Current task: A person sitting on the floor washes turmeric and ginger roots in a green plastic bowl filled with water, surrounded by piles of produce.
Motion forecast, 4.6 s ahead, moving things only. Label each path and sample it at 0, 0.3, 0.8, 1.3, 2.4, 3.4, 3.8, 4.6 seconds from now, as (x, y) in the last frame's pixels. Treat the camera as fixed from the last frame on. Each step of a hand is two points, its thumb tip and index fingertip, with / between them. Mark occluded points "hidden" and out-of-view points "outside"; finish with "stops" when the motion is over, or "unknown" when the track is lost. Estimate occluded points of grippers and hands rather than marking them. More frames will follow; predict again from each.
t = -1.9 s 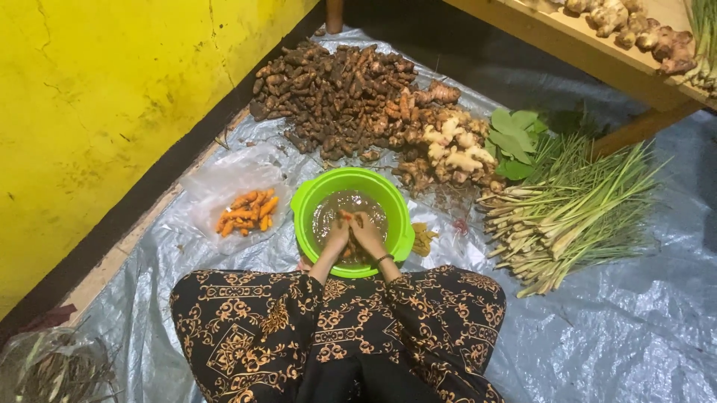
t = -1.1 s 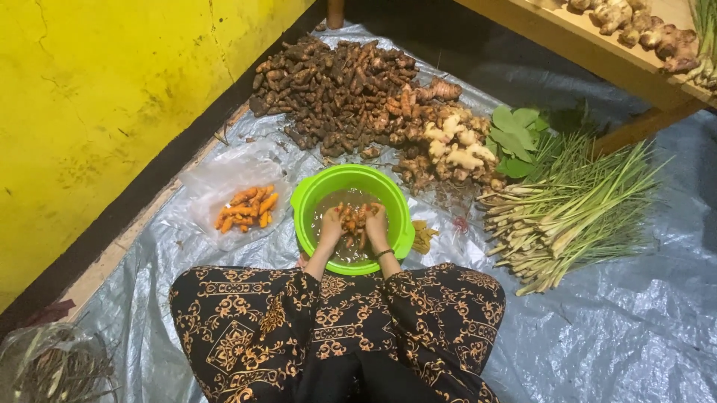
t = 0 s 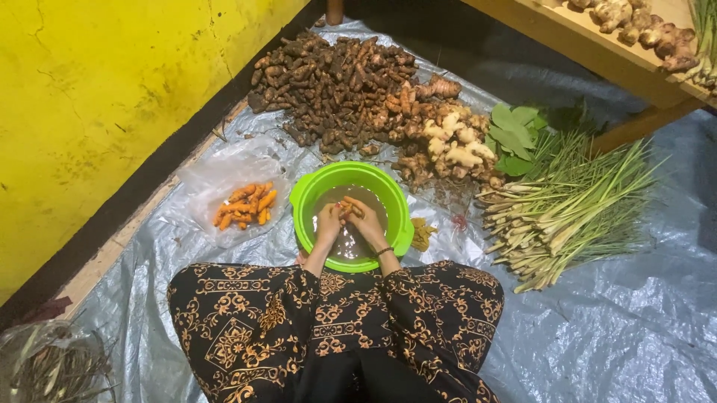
left hand: (337, 203)/(342, 207) (337, 205)/(340, 210) (338, 206)/(342, 210) (334, 204)/(338, 208) (353, 218)/(351, 217) (343, 217)/(346, 219) (346, 224)/(350, 220) (344, 216)/(348, 219)
right hand: (343, 215)/(344, 195) (346, 220)/(344, 198) (343, 215)/(345, 198) (346, 217)/(346, 196) (360, 219)/(352, 218) (348, 223)/(346, 219) (352, 222)/(349, 223) (350, 218)/(348, 217)

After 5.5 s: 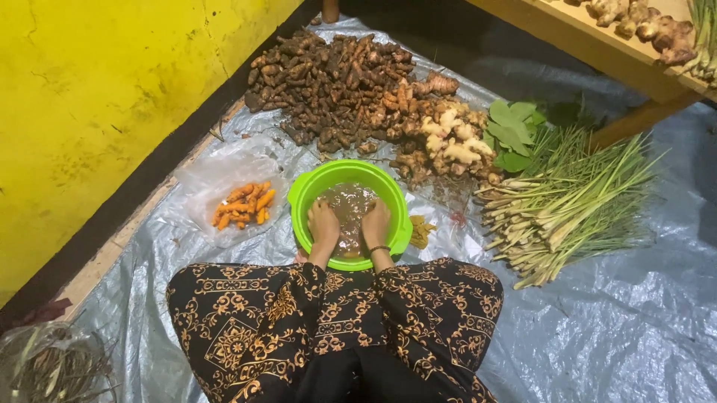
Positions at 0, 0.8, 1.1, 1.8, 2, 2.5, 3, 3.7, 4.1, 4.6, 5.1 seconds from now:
bunch of wet turmeric roots: hidden (348, 205) (345, 217) (341, 238) (344, 240) (346, 238) (347, 244) (347, 238) (339, 228) (335, 224) (345, 215)
left hand: (329, 207)/(330, 204) (344, 205)/(343, 199) (335, 200)/(331, 209) (347, 225)/(341, 224) (346, 229)/(329, 229) (338, 231)/(333, 222) (341, 255)/(338, 217) (340, 219)/(335, 216) (334, 211)/(332, 219) (328, 202)/(336, 222) (334, 210)/(329, 199)
right hand: (372, 211)/(369, 207) (349, 201)/(356, 202) (358, 202)/(359, 202) (337, 230)/(339, 227) (335, 247)/(352, 231) (341, 234)/(348, 227) (348, 256)/(347, 218) (350, 221)/(353, 217) (352, 217)/(354, 220) (358, 213)/(358, 221) (358, 219)/(365, 204)

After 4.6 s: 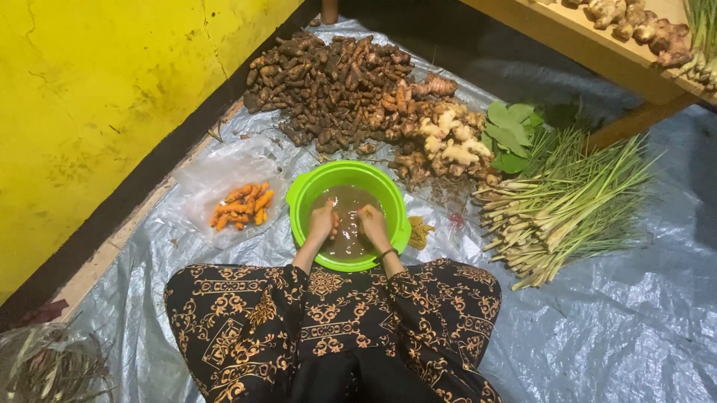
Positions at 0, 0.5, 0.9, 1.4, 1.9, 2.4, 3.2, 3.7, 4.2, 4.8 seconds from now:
bunch of wet turmeric roots: (337, 222) (347, 212) (352, 243) (348, 227) (345, 229) (333, 226) (347, 213) stops
left hand: (330, 200)/(338, 219) (336, 208)/(331, 197) (352, 221)/(335, 223) (334, 207)/(337, 217) (330, 207)/(340, 202) (316, 196)/(326, 197) (342, 219)/(352, 200) (350, 215)/(351, 204) (350, 220)/(345, 214) (341, 222)/(341, 221)
right hand: (359, 211)/(359, 218) (360, 217)/(366, 202) (347, 225)/(352, 215) (362, 215)/(357, 208) (362, 211)/(363, 198) (331, 229)/(323, 226) (356, 206)/(351, 195) (359, 211)/(359, 208) (348, 212)/(350, 208) (346, 221)/(345, 218)

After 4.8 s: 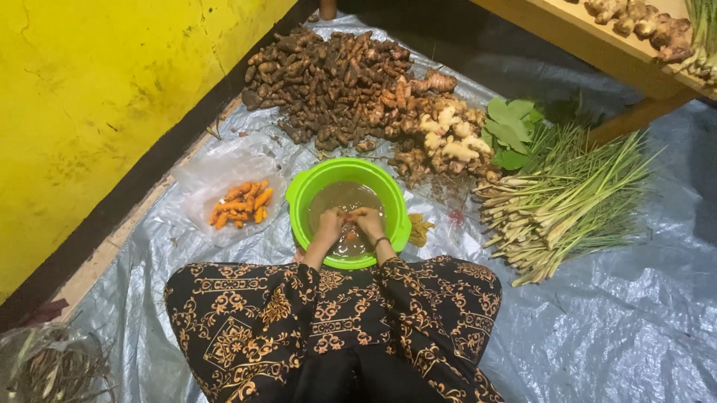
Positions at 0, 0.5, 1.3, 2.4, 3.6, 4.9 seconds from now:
bunch of wet turmeric roots: (350, 216) (346, 219) (348, 215) (347, 213) (349, 242) (350, 212)
right hand: (350, 219)/(348, 216) (349, 220)/(351, 217) (343, 216)/(343, 213) (352, 216)/(350, 206) (349, 224)/(350, 216) (361, 203)/(356, 206)

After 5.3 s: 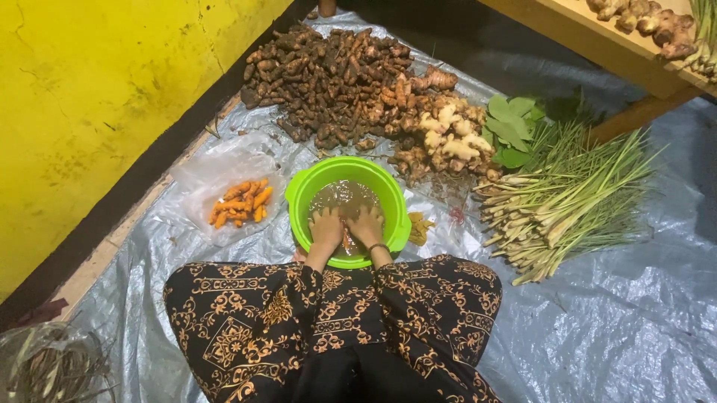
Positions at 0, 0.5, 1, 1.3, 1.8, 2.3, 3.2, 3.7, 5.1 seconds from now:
bunch of wet turmeric roots: (347, 235) (346, 244) (330, 225) (340, 237) (351, 232) (353, 234) (335, 231) (348, 230) (351, 208)
left hand: (342, 224)/(337, 210) (336, 211)/(334, 213) (315, 196)/(321, 191) (335, 205)/(339, 205) (347, 213)/(339, 221) (346, 211)/(342, 222) (333, 201)/(331, 199) (347, 211)/(338, 198) (350, 194)/(347, 207)
right hand: (346, 219)/(361, 207) (367, 209)/(368, 201) (320, 225)/(322, 210) (339, 240)/(343, 237) (353, 219)/(365, 215) (354, 214)/(355, 217) (331, 245)/(333, 236) (349, 212)/(354, 201) (348, 198)/(347, 199)

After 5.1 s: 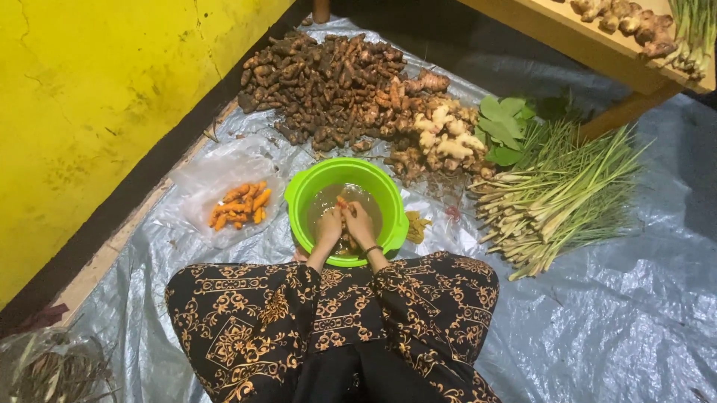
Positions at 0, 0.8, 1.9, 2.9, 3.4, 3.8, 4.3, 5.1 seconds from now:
bunch of wet turmeric roots: (345, 217) (346, 216) (327, 221) (343, 241) (342, 240) (345, 222) (347, 232) (341, 235)
left hand: (344, 203)/(341, 216) (337, 205)/(343, 200) (300, 203)/(316, 198) (337, 233)/(331, 224) (347, 215)/(344, 223) (333, 208)/(338, 212) (343, 234)/(345, 221) (343, 231)/(336, 228)
right hand: (342, 207)/(342, 208) (351, 201)/(346, 202) (325, 213)/(325, 205) (345, 224)/(356, 213) (340, 224)/(343, 224) (356, 204)/(354, 205) (357, 225)/(349, 219) (343, 221)/(349, 212)

